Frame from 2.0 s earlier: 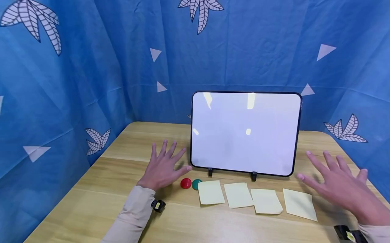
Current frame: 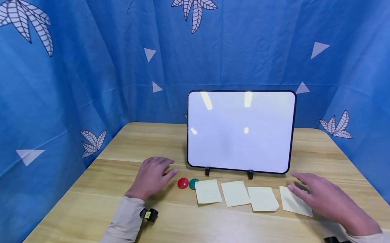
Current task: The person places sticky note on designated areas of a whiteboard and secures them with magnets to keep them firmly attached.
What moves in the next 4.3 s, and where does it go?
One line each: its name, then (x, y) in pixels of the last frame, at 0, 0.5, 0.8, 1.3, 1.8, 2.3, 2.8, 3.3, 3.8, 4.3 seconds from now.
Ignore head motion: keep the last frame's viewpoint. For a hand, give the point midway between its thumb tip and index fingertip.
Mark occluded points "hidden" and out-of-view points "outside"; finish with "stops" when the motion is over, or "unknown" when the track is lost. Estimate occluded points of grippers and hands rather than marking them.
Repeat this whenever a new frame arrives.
pale yellow sticky note: (296, 202) (296, 202) (296, 202) (296, 202) (296, 201) (296, 202) (296, 201) (294, 196) (294, 189) (294, 183)
left hand: (173, 168) (161, 168) (155, 168) (154, 174) (153, 177) (153, 177) (152, 178) (153, 177) (153, 174) (154, 171)
right hand: (288, 182) (287, 185) (288, 186) (293, 189) (296, 193) (298, 195) (300, 195) (298, 188) (300, 182) (300, 175)

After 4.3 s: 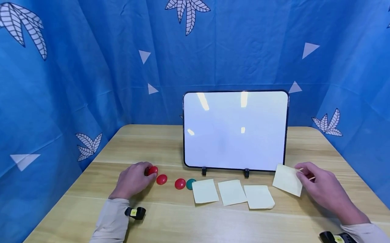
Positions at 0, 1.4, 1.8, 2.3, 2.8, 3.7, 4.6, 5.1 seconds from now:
pale yellow sticky note: (288, 180) (290, 173) (289, 172) (285, 168) (283, 166) (276, 151) (275, 140) (275, 135)
round red magnet: (153, 171) (160, 167) (161, 166) (164, 165) (169, 161) (176, 159) (180, 156) (185, 154)
left hand: (151, 173) (158, 171) (159, 170) (163, 168) (168, 165) (175, 162) (178, 159) (184, 157)
right hand: (294, 172) (296, 170) (295, 169) (293, 165) (289, 161) (284, 145) (281, 132) (282, 129)

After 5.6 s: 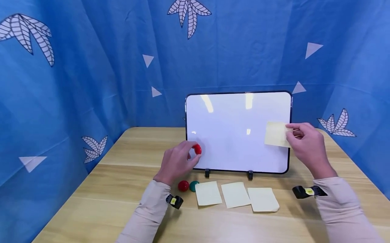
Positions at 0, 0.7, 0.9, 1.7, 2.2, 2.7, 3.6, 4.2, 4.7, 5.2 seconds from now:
round red magnet: (197, 149) (207, 150) (210, 148) (220, 144) (226, 143) (232, 142) (250, 139) (257, 136) (262, 134) (265, 131)
left hand: (196, 154) (207, 153) (209, 152) (219, 146) (225, 146) (232, 144) (250, 141) (257, 138) (262, 137) (264, 133)

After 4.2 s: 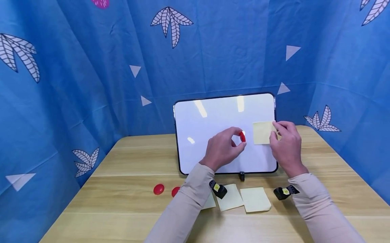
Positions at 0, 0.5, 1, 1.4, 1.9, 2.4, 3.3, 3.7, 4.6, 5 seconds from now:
round red magnet: (243, 137) (247, 135) (250, 132) (255, 129) (256, 124) (261, 122) stops
left hand: (242, 139) (247, 138) (250, 134) (255, 129) (255, 125) (260, 124) (263, 123) (264, 124) (258, 125) (251, 129)

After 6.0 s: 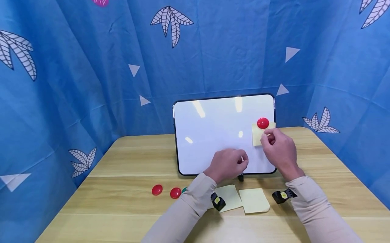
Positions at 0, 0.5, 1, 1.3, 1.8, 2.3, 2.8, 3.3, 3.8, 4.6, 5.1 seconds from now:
left hand: (244, 163) (230, 172) (219, 177) (215, 176) (202, 176) (191, 178) (180, 178) (170, 176) (160, 176) (158, 184) (158, 189)
right hand: (264, 135) (260, 138) (255, 144) (254, 149) (252, 167) (248, 179) (250, 181) (251, 188) (252, 191) (255, 194) (257, 190)

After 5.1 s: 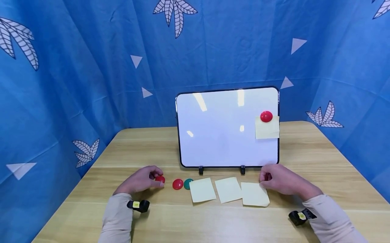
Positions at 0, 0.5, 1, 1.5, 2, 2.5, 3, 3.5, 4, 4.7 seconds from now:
pale yellow sticky note with folded corner: (255, 194) (255, 195) (255, 193) (256, 188) (256, 185) (256, 182) (258, 178) (259, 176) (258, 176) (258, 173)
round red magnet: (160, 180) (160, 181) (161, 177) (162, 175) (164, 173) stops
right hand: (260, 184) (259, 187) (260, 186) (261, 180) (260, 176) (259, 174) (260, 169) (260, 166) stops

